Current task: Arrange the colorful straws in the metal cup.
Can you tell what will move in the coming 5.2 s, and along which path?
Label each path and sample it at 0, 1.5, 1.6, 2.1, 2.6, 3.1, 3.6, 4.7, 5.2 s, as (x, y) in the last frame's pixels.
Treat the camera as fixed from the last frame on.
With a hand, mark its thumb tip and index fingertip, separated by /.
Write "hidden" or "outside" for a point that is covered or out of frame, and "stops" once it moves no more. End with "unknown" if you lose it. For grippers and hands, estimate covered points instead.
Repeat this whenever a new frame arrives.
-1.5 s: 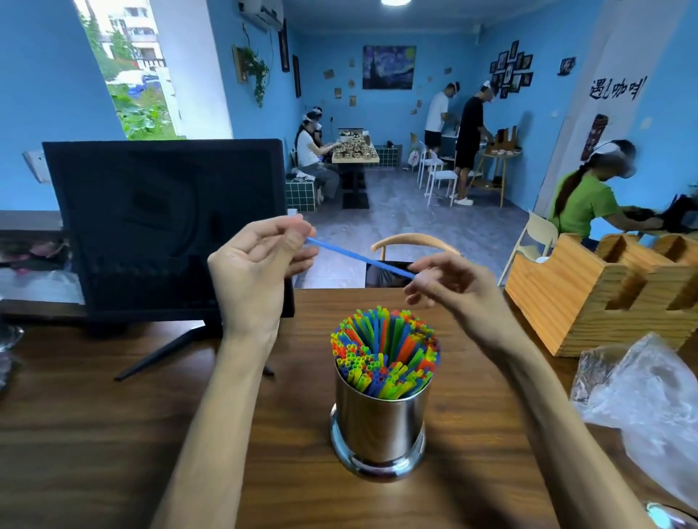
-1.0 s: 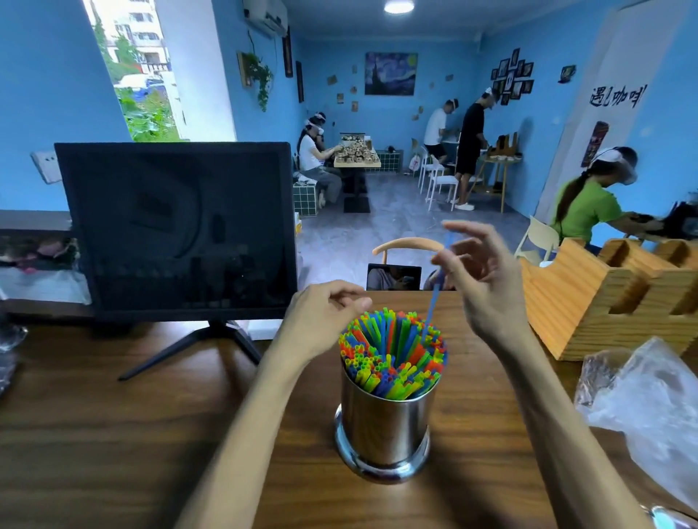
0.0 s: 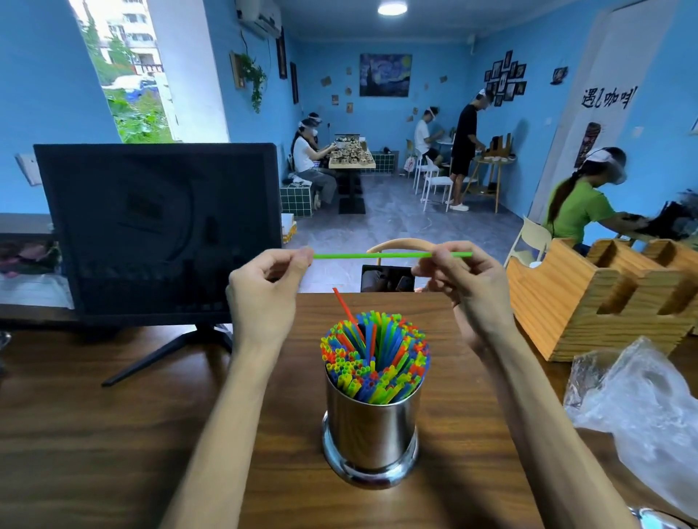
red straw: (348, 311) (398, 272) (382, 292) (365, 340) (365, 340) (365, 340) (365, 340) (365, 340) hidden
green straw: hidden hidden hidden hidden (362, 270) (418, 251) hidden hidden hidden
green straw: hidden hidden hidden hidden hidden hidden hidden (381, 264) (383, 323)
left hand: (306, 249)/(310, 257) (364, 301)/(365, 302) (365, 295)/(368, 297) (377, 315)/(382, 311) (352, 232)/(350, 219) (358, 308)/(353, 305) (354, 311)/(356, 315) (315, 275)/(315, 285) (342, 307)/(327, 329)
right hand: (436, 250)/(436, 253) (408, 248)/(430, 199) (385, 278)/(402, 212) (399, 287)/(388, 289) (371, 303)/(361, 290) (447, 238)/(451, 229) (372, 311)/(371, 307) (437, 236)/(433, 240) (377, 285)/(383, 269)

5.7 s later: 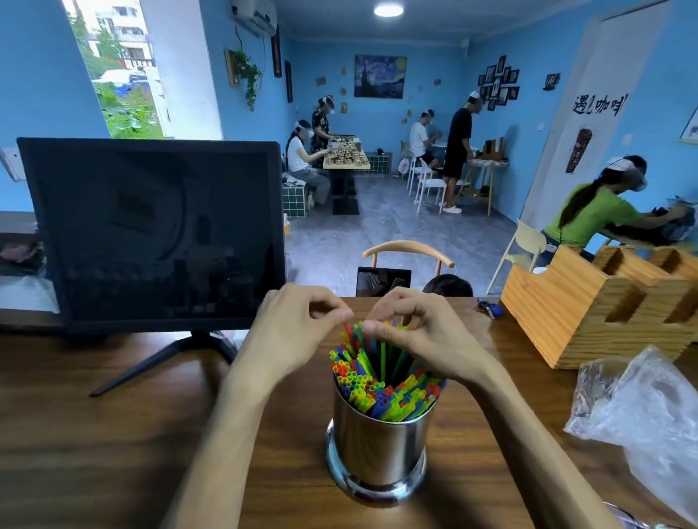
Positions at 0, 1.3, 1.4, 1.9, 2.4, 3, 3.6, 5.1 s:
red straw: (350, 333) (346, 303) (362, 325) hidden hidden hidden hidden hidden
yellow straw: hidden hidden hidden hidden (371, 304) (398, 279) (384, 359) hidden
left hand: (351, 311)/(351, 320) (319, 249)/(312, 244) (357, 281)/(354, 274) (373, 314)/(373, 319) (367, 259)/(372, 270) (315, 277)/(308, 258) (366, 320)/(364, 327) (372, 306)/(369, 306)
right hand: (363, 327)/(366, 325) (363, 363)/(376, 354) (362, 365)/(377, 353) (385, 307)/(381, 315) (380, 313)/(373, 303) (445, 270)/(448, 266) (383, 324)/(388, 323) (392, 322)/(397, 321)

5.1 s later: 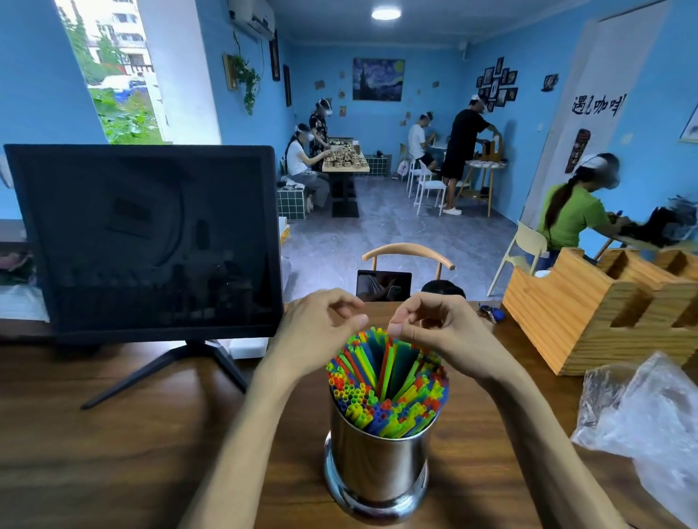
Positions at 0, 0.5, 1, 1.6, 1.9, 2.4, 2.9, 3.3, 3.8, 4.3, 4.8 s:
red straw: hidden (366, 313) (329, 280) (349, 274) (414, 294) hidden hidden hidden hidden hidden hidden
blue straw: hidden hidden hidden hidden hidden hidden hidden (354, 330) (362, 315) (379, 271) (386, 342)
left hand: (369, 314)/(367, 314) (365, 295)/(372, 303) (273, 227)/(273, 226) (283, 247)/(272, 256) (362, 351)/(360, 338) (342, 358)/(332, 364) (348, 356)/(348, 350) (349, 309)/(360, 304) (351, 282)/(354, 271) (313, 287)/(308, 282) (353, 333)/(350, 340)
right hand: (390, 332)/(396, 330) (382, 320)/(384, 317) (370, 325)/(364, 325) (406, 292)/(396, 283) (449, 255)/(463, 240) (373, 335)/(380, 335) (379, 334)/(381, 338) (377, 327)/(376, 323) (357, 332)/(363, 328) (456, 258)/(453, 254) (385, 313)/(382, 299)

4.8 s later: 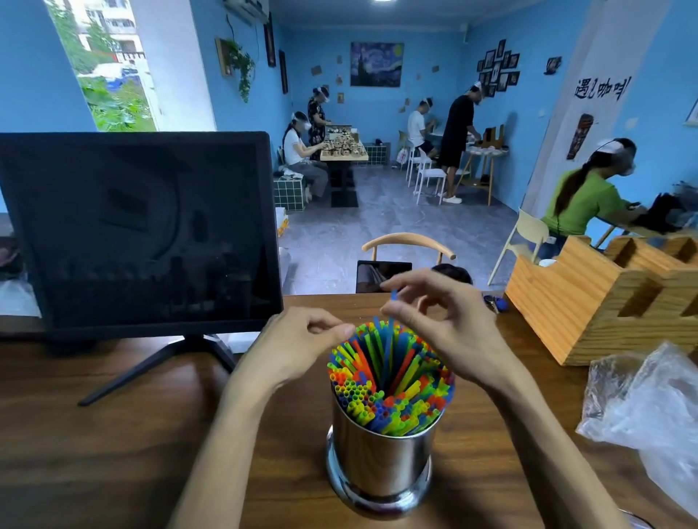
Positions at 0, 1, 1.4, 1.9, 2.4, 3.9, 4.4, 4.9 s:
blue straw: hidden (362, 266) (413, 287) hidden hidden hidden hidden hidden
yellow straw: hidden hidden hidden hidden hidden (360, 294) (372, 279) (421, 311)
left hand: (354, 327)/(351, 334) (271, 232)/(276, 224) (349, 326)/(347, 306) (362, 319)/(361, 328) (267, 232)/(284, 232) (339, 251)/(343, 248) (286, 250)/(291, 252) (360, 319)/(361, 321)
right hand: (388, 306)/(385, 291) (422, 281)/(418, 275) (482, 237)/(494, 225) (374, 335)/(383, 331) (375, 309)/(370, 311) (376, 318)/(368, 312) (412, 297)/(397, 285) (430, 267)/(438, 230)

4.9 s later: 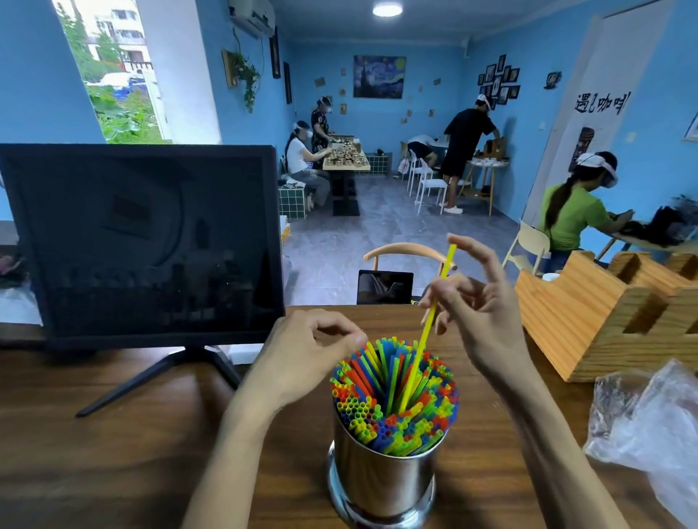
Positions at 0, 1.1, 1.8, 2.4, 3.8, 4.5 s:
red straw: hidden (343, 287) (427, 307) hidden hidden hidden
green straw: hidden hidden hidden hidden (412, 333) (384, 286)
left hand: (364, 334)/(365, 337) (280, 254)/(291, 248) (361, 357)/(365, 348) (391, 335)/(401, 326) (407, 334)/(409, 322) (326, 270)/(321, 272)
right hand: (436, 283)/(443, 246) (398, 321)/(386, 313) (498, 243)/(498, 240) (397, 326)/(407, 349) (404, 300)/(406, 310) (448, 295)/(436, 295)

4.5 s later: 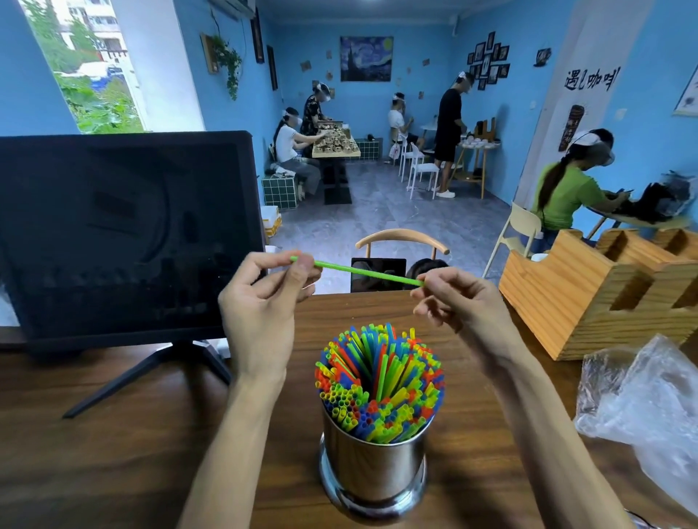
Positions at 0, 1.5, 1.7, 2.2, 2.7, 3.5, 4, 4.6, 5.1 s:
yellow straw: hidden hidden (385, 306) (376, 278) (428, 304) hidden hidden hidden hidden
yellow straw: hidden hidden hidden hidden hidden (406, 326) (375, 290) hidden hidden
left hand: (304, 259)/(300, 261) (403, 321)/(398, 310) (392, 309)/(398, 288) (296, 246)/(296, 249) (356, 308)/(355, 325) (400, 325)/(393, 314) (343, 278)/(332, 280) (366, 339)/(371, 339) (364, 338)/(367, 342)
right hand: (432, 280)/(420, 280) (382, 292)/(392, 308) (387, 289)/(381, 282) (424, 289)/(418, 287) (429, 263)/(434, 230) (397, 300)/(401, 275) (432, 305)/(431, 302) (391, 333)/(391, 331) (394, 320)/(403, 341)

